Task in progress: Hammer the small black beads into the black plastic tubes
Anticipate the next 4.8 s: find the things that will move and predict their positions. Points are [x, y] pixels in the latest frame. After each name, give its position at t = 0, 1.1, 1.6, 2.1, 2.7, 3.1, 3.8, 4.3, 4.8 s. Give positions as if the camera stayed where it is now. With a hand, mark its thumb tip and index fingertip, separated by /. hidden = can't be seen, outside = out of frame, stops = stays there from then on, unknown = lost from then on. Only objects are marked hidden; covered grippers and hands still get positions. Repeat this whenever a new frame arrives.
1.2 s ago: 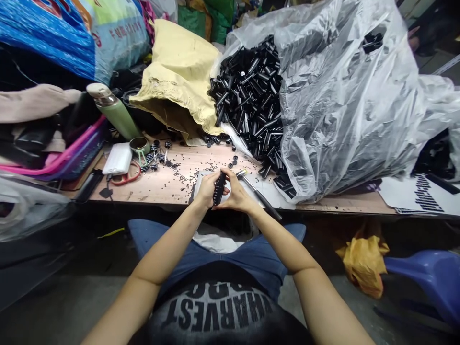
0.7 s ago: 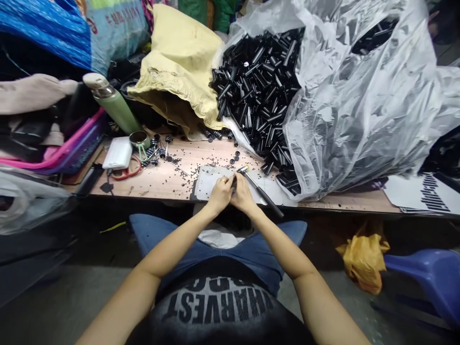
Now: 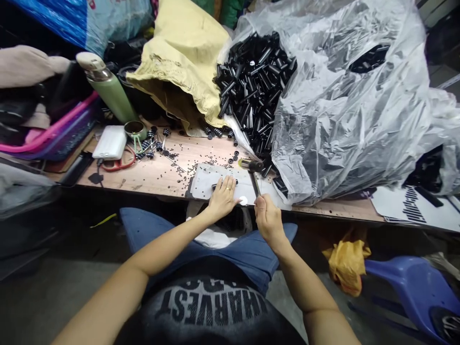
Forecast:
small hammer with black handle: [255, 187] hidden hidden hidden [251, 178] [259, 185] stops
pale yellow sack: [180, 65] [188, 56] [199, 47] [187, 60] stops
bunch of black beaded rollers: hidden hidden [214, 134] [203, 148] [207, 142] stops
black beaded roller: hidden hidden hidden hidden hidden [220, 159] [215, 168] [228, 170] [214, 166]
black plastic tube shell: hidden hidden hidden hidden hidden hidden [253, 163] [245, 155] [227, 170]
left hand: [240, 199]/[236, 180] [210, 88]/[208, 97] [236, 22]/[238, 39] [204, 119]/[204, 123] [228, 161]/[221, 156] [223, 163]/[220, 152] [226, 170]/[221, 169] [229, 171]/[229, 169] [224, 166]/[222, 166]
right hand: [259, 200]/[254, 207] [210, 141]/[211, 135] [217, 106]/[228, 103] [204, 136]/[204, 128] [257, 188]/[256, 184] unknown

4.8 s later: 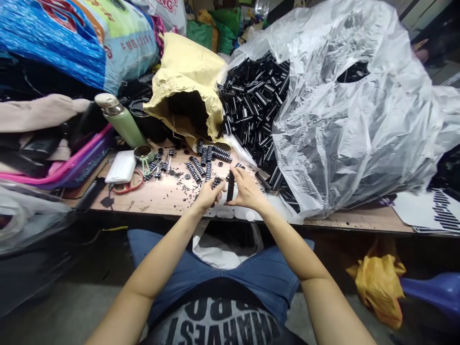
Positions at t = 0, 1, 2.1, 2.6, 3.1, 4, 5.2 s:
small hammer with black handle: [263, 200] [263, 200] [258, 196] [254, 201] [261, 203] [267, 212] [267, 212]
black beaded roller: [216, 183] [218, 201] [230, 200] [228, 200] [236, 213] hidden hidden
black plastic tube shell: [230, 186] [225, 204] [232, 199] [228, 199] [238, 213] hidden hidden
black beaded roller: [234, 172] [234, 172] [234, 172] [234, 172] [234, 172] hidden [211, 196]
left hand: [226, 182]/[224, 183] [221, 183]/[225, 189] [227, 204]/[235, 197] [241, 214]/[239, 196] [240, 204]/[241, 197] unknown
right hand: [224, 204]/[228, 167] [217, 225]/[227, 182] [260, 201]/[264, 200] [256, 213]/[253, 217] [264, 210]/[266, 216] [244, 179]/[246, 181] [241, 223]/[247, 194]

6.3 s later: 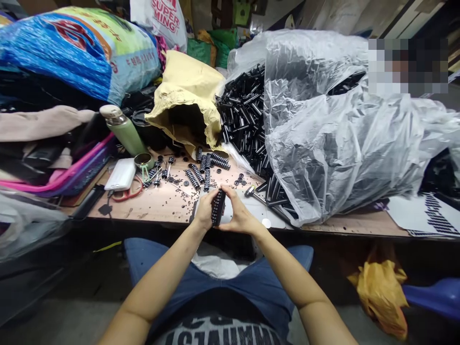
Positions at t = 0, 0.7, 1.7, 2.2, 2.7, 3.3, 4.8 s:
small hammer with black handle: [267, 205] [267, 205] [250, 214] [220, 225] [246, 209] [250, 212] [250, 212]
black beaded roller: [207, 179] [207, 179] [207, 179] [207, 179] [207, 177] [212, 193] hidden
black plastic tube shell: hidden hidden hidden hidden hidden [259, 183] [240, 214]
right hand: [218, 226]/[223, 186] [219, 224]/[224, 194] [255, 227]/[253, 230] [232, 229]/[234, 232] [255, 211]/[259, 212] [260, 186]/[260, 186] [232, 229]/[240, 200]

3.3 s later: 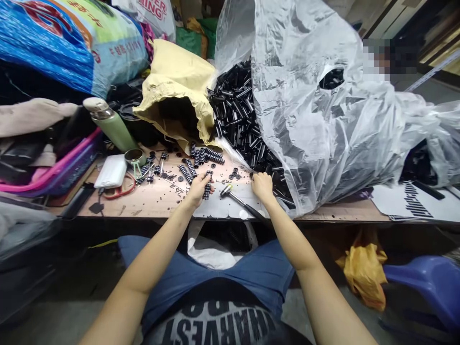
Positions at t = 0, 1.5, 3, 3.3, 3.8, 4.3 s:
small hammer with black handle: [241, 203] [241, 203] [241, 203] [241, 203] [250, 192] [216, 200]
black beaded roller: [207, 187] hidden [215, 205] [221, 200] [218, 198] hidden
black plastic tube shell: [254, 176] [235, 207] [218, 203] [223, 199] [220, 197] hidden
right hand: [254, 179]/[254, 179] [227, 222]/[234, 193] [213, 220]/[217, 184] [222, 209]/[226, 187] [249, 195]/[248, 199] [223, 201]/[222, 204]

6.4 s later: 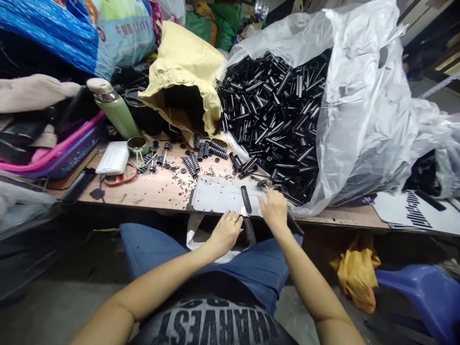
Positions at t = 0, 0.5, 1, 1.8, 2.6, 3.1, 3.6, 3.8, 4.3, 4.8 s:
small hammer with black handle: [277, 203] [278, 208] [278, 208] [278, 208] [278, 208] [269, 202] [256, 196] [227, 216] [225, 194] [251, 197]
black beaded roller: [190, 167] [190, 167] [188, 167] [217, 190] [228, 194] [225, 197] [225, 198] [224, 193] [225, 191] [231, 221]
black plastic tube shell: [246, 199] [227, 200] [243, 198] [236, 194] [236, 195] [233, 197] [228, 198] [225, 193] [226, 191] [230, 223]
left hand: [240, 226]/[243, 220] [228, 194]/[226, 201] [186, 172]/[197, 170] [219, 173]/[224, 172] [232, 193]/[233, 185] [228, 200]/[232, 193] [238, 211]/[238, 193] [234, 213]/[237, 195] [239, 208]/[239, 190] [227, 184]/[225, 179]
right hand: [259, 195]/[263, 193] [224, 219]/[228, 193] [233, 210]/[242, 183] [220, 219]/[233, 174] [220, 211]/[230, 183] [271, 205]/[270, 209] [253, 208]/[247, 210] [229, 217]/[229, 220] [230, 198]/[231, 196] [253, 199]/[255, 203]

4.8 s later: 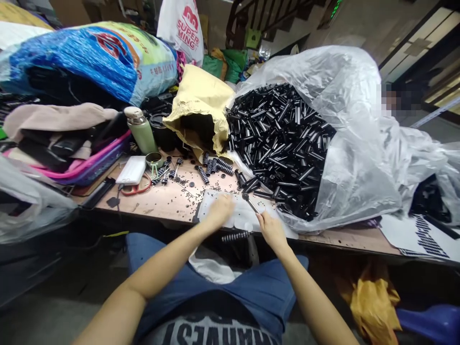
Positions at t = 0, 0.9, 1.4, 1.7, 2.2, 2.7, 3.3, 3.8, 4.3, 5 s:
black beaded roller: [202, 175] [219, 192] [217, 189] [216, 190] [227, 205] [224, 206] [224, 212] [234, 209] [230, 207] [226, 210]
black plastic tube shell: hidden [240, 176] [234, 182] [223, 188] [232, 197] [240, 208] [228, 211] [236, 207] [233, 206] [226, 209]
left hand: [232, 198]/[230, 194] [213, 197]/[214, 192] [225, 190]/[222, 190] [225, 190]/[223, 193] [232, 203]/[229, 204] [227, 192]/[231, 195] [230, 193]/[232, 196] [235, 210]/[237, 198] [228, 212]/[235, 206] [241, 225]/[238, 206]
right hand: [257, 215]/[259, 219] [242, 174]/[241, 174] [237, 176]/[236, 179] [228, 191]/[228, 189] [244, 192]/[232, 203] [229, 221]/[246, 191] [222, 228]/[229, 191] [229, 219]/[235, 196] [258, 213]/[262, 211] [251, 215]/[248, 220]

